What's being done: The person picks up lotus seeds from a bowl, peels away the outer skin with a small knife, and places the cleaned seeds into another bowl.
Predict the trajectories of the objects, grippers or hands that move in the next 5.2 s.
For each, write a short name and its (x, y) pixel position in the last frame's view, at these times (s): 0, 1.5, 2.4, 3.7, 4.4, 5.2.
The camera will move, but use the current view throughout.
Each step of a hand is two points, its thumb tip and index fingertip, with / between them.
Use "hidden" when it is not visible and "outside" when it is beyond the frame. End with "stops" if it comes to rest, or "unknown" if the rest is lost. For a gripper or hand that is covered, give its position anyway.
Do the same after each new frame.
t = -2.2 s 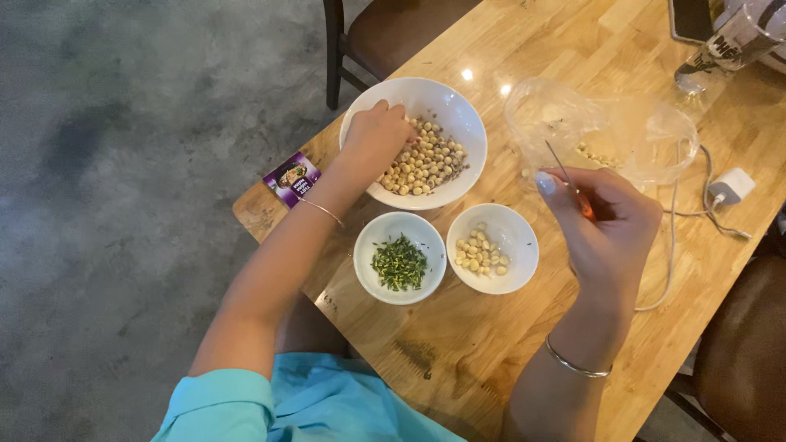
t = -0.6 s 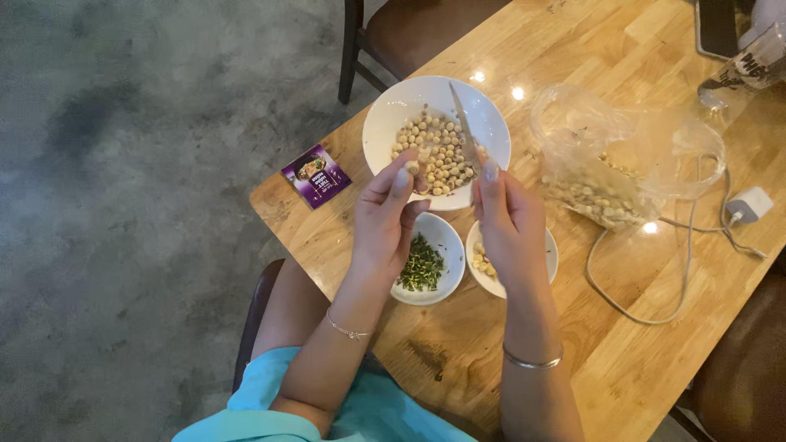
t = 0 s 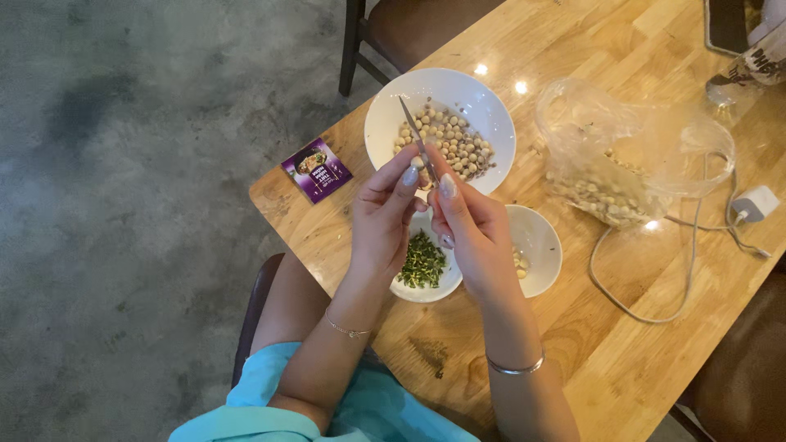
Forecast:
small knife with orange handle: (427, 160) (404, 182) (380, 219) (393, 204) (466, 217) (537, 225)
pale lotus seed: (418, 163) (403, 182) hidden (384, 199) (447, 205) (458, 206)
left hand: (412, 176)/(413, 149) (383, 186)/(398, 173) (380, 208)/(380, 206) (396, 207)/(383, 200) (435, 203)/(455, 204) (451, 208)/(463, 203)
right hand: (448, 185)/(429, 152) (420, 206)/(416, 168) (394, 237)/(387, 194) (414, 222)/(397, 190) (495, 228)/(465, 202) (553, 236)/(529, 220)

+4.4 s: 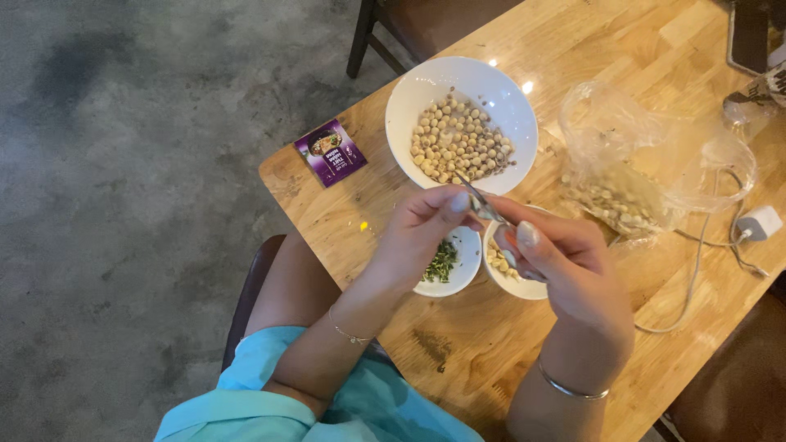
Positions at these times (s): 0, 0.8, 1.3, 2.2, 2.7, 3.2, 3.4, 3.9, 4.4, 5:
small knife with orange handle: (496, 216) (562, 230) (523, 232) (533, 270) (515, 235) (493, 222) (506, 232) (580, 221) (576, 195) (565, 189)
pale lotus seed: (473, 203) (482, 205) (465, 200) (458, 238) (464, 241) (448, 222) hidden hidden hidden hidden
left hand: (462, 200)/(480, 202) (475, 206)/(487, 201) (460, 205)/(463, 200) (457, 245)/(453, 225) (462, 252)/(456, 233) (448, 230)/(437, 214) (478, 249)/(469, 224) (473, 185)/(468, 178) (468, 179)/(464, 167) (462, 131)/(460, 112)
right hand: (528, 230)/(495, 201) (578, 242)/(552, 224) (551, 240)/(527, 229) (558, 270)/(535, 268) (495, 254)/(489, 225) (472, 241)/(480, 228) (486, 238)/(493, 233) (554, 217)/(549, 214) (556, 202)/(554, 202) (543, 195)/(541, 188)

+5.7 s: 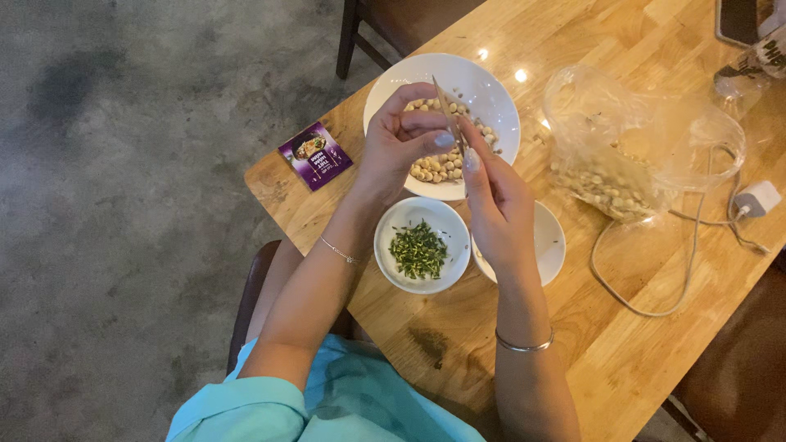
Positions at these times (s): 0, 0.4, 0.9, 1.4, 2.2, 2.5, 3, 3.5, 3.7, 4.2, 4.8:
small knife with orange handle: (459, 138) (459, 138) (461, 141) (459, 140) (457, 144) (457, 144) (458, 143) (487, 127) (486, 127) (463, 135) (459, 146)
left hand: (447, 135)/(439, 94) (447, 131)/(443, 89) (444, 133)/(441, 86) (450, 142)/(444, 91) (442, 133)/(443, 103) (448, 138)/(456, 108) (445, 132)/(425, 125) (446, 133)/(422, 125) (444, 132)/(424, 118) (452, 142)/(433, 126) (446, 148)/(433, 129)
right hand: (470, 159)/(467, 125) (471, 159)/(468, 123) (473, 162)/(473, 127) (471, 163)/(472, 126) (461, 164)/(469, 122) (460, 163)/(470, 120) (463, 164)/(467, 124) (500, 151)/(479, 134) (495, 154)/(491, 122) (477, 159)/(471, 127) (469, 165)/(465, 134)

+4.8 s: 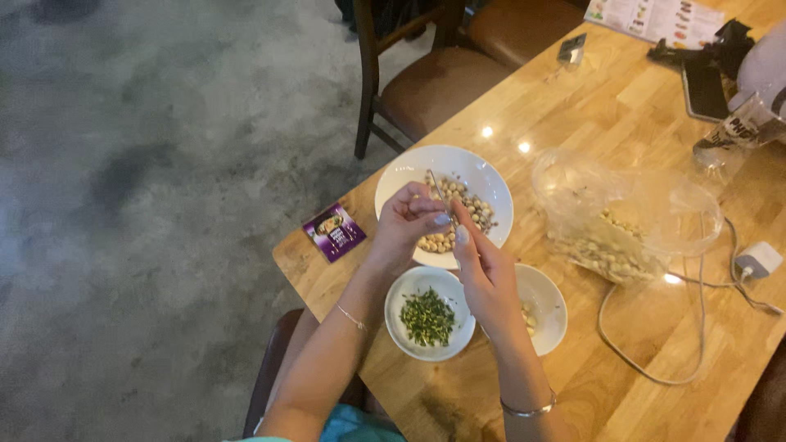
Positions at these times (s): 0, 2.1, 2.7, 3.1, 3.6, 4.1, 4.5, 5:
small knife with orange handle: (451, 219) hidden (478, 261) (461, 224) (479, 146) (564, 132) (568, 140) (536, 151)
pale lotus seed: (448, 214) (389, 235) (406, 234) (433, 214) (466, 124) (470, 74) (474, 71) (501, 95)
left hand: (442, 217)/(430, 200) (378, 238)/(370, 241) (398, 237)/(384, 238) (424, 218)/(407, 221) (451, 131)/(425, 132) (457, 82)/(452, 79) (459, 84)/(449, 80) (483, 103)/(472, 97)
right hand: (459, 236)/(456, 207) (512, 279)/(498, 275) (482, 266)/(468, 240) (473, 239)/(460, 208) (494, 164)/(473, 137) (589, 129)/(548, 106) (529, 107)/(499, 91) (527, 110)/(510, 96)

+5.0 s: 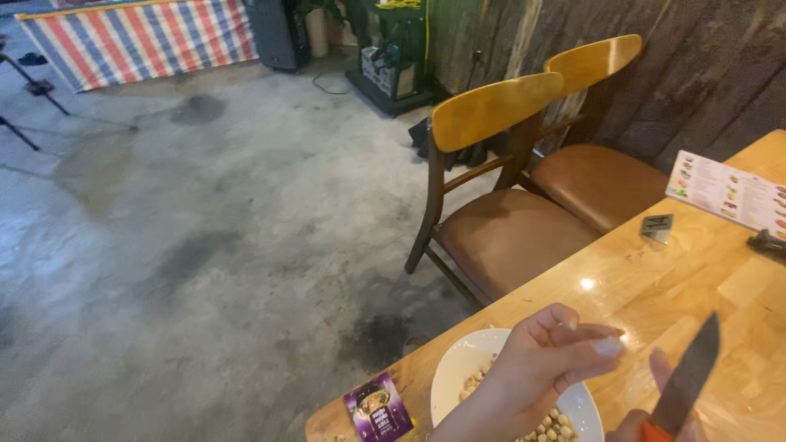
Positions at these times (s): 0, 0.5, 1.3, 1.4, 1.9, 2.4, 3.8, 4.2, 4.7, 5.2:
small knife with orange handle: (667, 417) (650, 404) (617, 410) (618, 410) (614, 402) (613, 401) (623, 399) stops
pale lotus seed: (620, 340) (629, 350) (615, 361) (615, 361) (612, 351) (612, 350) (617, 364) stops
left hand: (594, 344)/(576, 327) (609, 358)/(579, 339) (597, 365)/(567, 338) (598, 365)/(568, 338) (592, 355)/(563, 334) (593, 356)/(566, 336) (600, 368)/(572, 344) (603, 369)/(572, 345) (603, 369)/(569, 348) (608, 376)/(580, 342)
right hand: (653, 358)/(620, 312) (650, 396)/(626, 353) (644, 418)/(608, 358) (644, 418)/(611, 360) (639, 409)/(620, 353) (639, 408)/(609, 348) (655, 413)/(619, 355) (656, 420)/(622, 355) (650, 423)/(628, 355) (645, 422)/(625, 359)

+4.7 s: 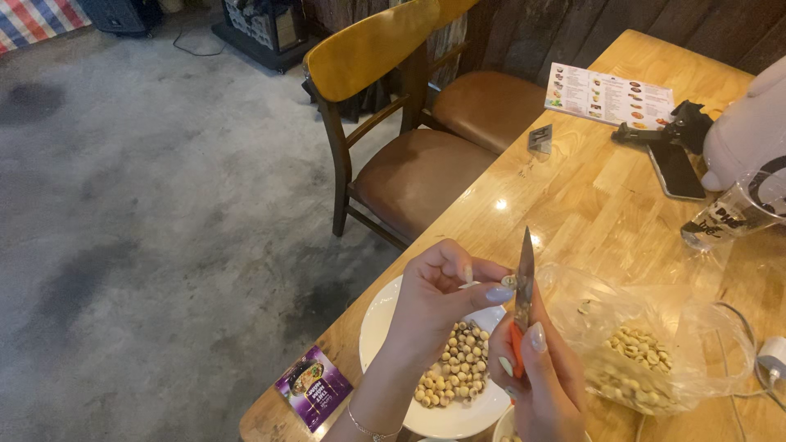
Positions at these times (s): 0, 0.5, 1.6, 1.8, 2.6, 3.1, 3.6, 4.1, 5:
small knife with orange handle: (521, 318) (519, 316) (514, 323) (512, 323) (527, 332) (532, 318) (533, 314) (585, 352) (609, 367)
pale lotus seed: (508, 282) (507, 283) (501, 286) (500, 286) (514, 301) (524, 293) (522, 286) (543, 305) (527, 282)
left hand: (496, 290)/(465, 280) (501, 296)/(473, 271) (494, 296)/(461, 279) (493, 295)/(462, 279) (496, 306)/(471, 308) (507, 297)/(480, 294) (517, 295)/(479, 291) (528, 302)/(497, 301) (513, 285)/(502, 269)
right hand: (539, 326)/(520, 271) (536, 327)/(519, 274) (536, 330)/(514, 271) (530, 331)/(510, 274) (546, 343)/(506, 302) (547, 328)/(521, 276) (552, 328)/(534, 277) (624, 369)/(572, 370) (632, 402)/(615, 345)

